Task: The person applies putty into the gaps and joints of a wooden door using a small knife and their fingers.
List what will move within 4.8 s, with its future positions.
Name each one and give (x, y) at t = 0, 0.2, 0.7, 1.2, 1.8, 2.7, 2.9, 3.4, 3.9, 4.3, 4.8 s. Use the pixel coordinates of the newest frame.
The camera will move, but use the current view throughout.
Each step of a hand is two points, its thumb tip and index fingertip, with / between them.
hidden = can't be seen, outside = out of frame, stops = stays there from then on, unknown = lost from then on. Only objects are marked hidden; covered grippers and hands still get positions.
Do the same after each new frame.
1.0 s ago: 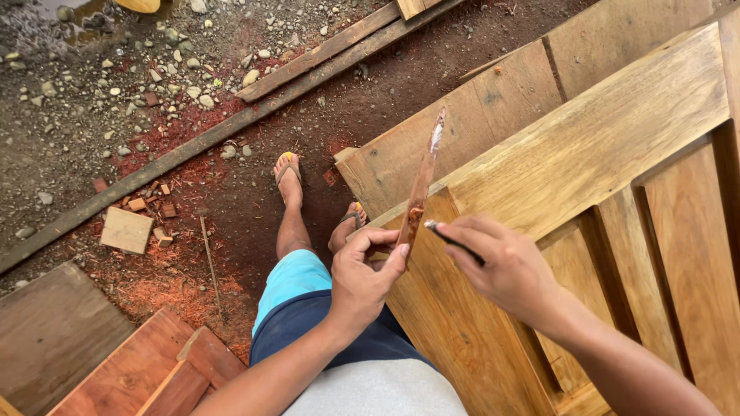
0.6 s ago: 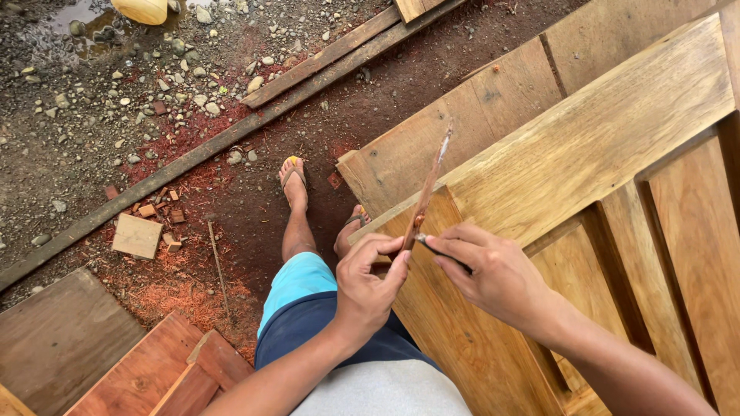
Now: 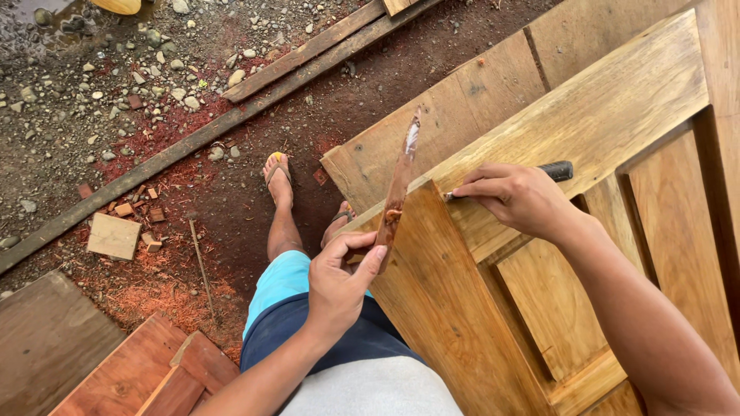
thin wooden stick with putty: (398, 192) (399, 191) (393, 189) (396, 185) (420, 193) (398, 193) (398, 194) (397, 194) (400, 195) (397, 194) (408, 194)
small black-handled knife: (509, 184) (506, 178) (494, 211) (492, 249) (469, 263) (521, 212) (491, 250) (511, 216) (515, 200) (493, 256) (492, 252)
left hand: (381, 248)/(375, 235) (382, 249)/(377, 236) (376, 247)/(372, 234) (384, 244)/(378, 230) (395, 253)/(390, 241) (381, 254)/(376, 243) (382, 254)/(377, 243) (379, 257)/(375, 244) (381, 256)/(376, 244) (380, 254)/(375, 242) (389, 255)/(384, 243)
right hand: (472, 195)/(460, 195) (468, 192)/(460, 194) (467, 208)/(461, 199) (455, 230)/(449, 217) (433, 254)/(425, 245) (474, 208)/(468, 207) (455, 221)/(451, 207) (478, 213)/(467, 204) (473, 209)/(467, 211) (457, 227)/(456, 215) (458, 225)/(452, 210)

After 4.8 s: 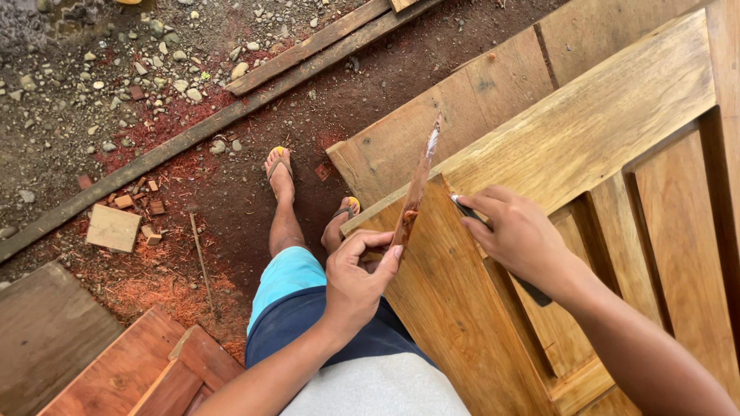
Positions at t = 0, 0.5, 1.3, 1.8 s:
small black-handled knife: (499, 247) (487, 246) (470, 270) (523, 201)
right hand: (465, 220)/(460, 205) (456, 238)/(447, 220) (438, 254)/(430, 242) (485, 210)/(475, 208)

